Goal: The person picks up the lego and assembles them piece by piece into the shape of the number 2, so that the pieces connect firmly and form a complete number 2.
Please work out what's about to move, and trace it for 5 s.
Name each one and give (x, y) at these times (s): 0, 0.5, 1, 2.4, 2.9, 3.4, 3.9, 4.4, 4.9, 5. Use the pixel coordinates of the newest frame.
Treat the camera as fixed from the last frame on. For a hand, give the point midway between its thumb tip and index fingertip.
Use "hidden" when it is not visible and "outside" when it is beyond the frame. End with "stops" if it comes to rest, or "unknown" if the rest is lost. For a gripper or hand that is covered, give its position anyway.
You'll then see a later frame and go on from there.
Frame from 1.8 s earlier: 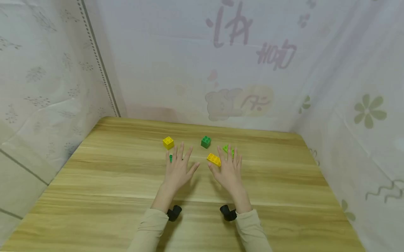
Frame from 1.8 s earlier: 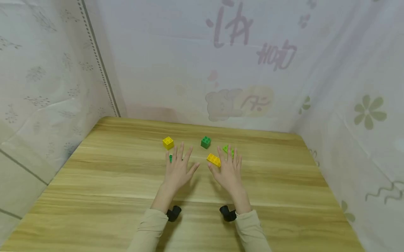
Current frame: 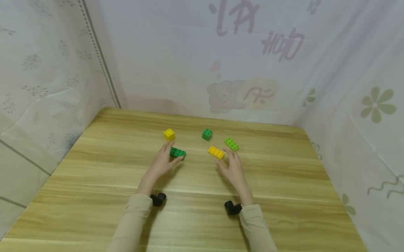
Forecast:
dark green flat lego plate: (177, 153) (177, 153) (178, 154) (178, 152) (179, 152) (187, 158) (196, 168) (197, 172) stops
green square lego brick: (207, 134) (207, 134) (207, 134) (207, 134) (206, 133) (207, 133) (210, 131) (212, 129) stops
left hand: (173, 149) (171, 151) (171, 153) (172, 155) (173, 155) (181, 161) (190, 172) (191, 175) stops
right hand: (215, 156) (215, 158) (214, 158) (204, 134) (202, 134) (203, 135) (206, 132) (208, 129) (210, 129) (211, 130)

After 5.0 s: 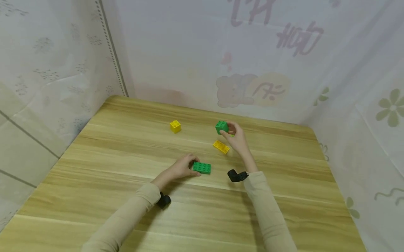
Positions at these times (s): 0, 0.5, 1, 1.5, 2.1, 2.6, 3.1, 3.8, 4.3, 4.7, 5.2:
green square lego brick: (222, 127) (223, 129) (222, 131) (213, 139) (207, 151) (203, 157) (200, 162) (199, 165) stops
right hand: (218, 126) (220, 129) (220, 131) (211, 140) (204, 152) (200, 158) (197, 162) (197, 166) (194, 167) stops

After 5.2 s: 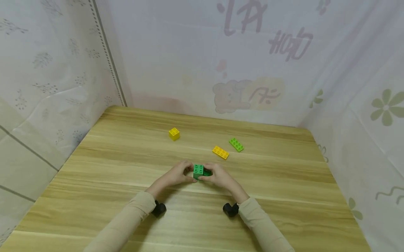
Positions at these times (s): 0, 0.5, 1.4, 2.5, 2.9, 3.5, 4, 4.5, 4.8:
right hand: (193, 175) (193, 175) (197, 170) (217, 153) (216, 152) (215, 152) stops

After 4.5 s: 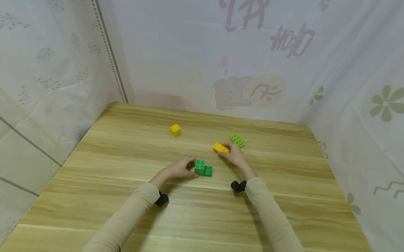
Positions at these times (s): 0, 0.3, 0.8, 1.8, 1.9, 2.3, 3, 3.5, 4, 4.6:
yellow flat lego plate: (222, 148) (219, 147) (217, 147) (205, 161) (204, 162) stops
right hand: (215, 149) (214, 148) (211, 149) (198, 163) (197, 164) stops

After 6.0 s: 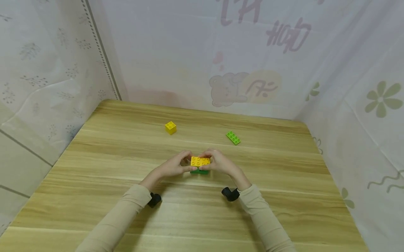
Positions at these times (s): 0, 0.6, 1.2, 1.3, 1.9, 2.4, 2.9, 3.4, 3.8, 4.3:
yellow square lego brick: (171, 128) (171, 128) (171, 128) (171, 128) (171, 128) (171, 128) (170, 130) (188, 130) (202, 135) (216, 143)
right hand: (193, 165) (199, 155) (202, 140) (199, 139) (182, 132) (169, 131) (165, 133) (183, 133) (196, 136) (211, 144)

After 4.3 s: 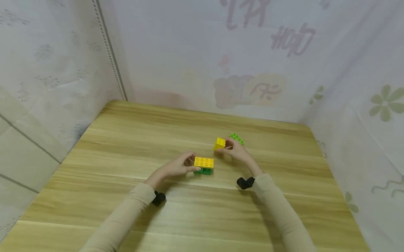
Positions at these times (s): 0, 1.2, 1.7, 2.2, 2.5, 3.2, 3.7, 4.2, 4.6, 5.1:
yellow square lego brick: (220, 144) (217, 155) (214, 158) stops
right hand: (214, 145) (210, 157) (207, 160) (206, 161) stops

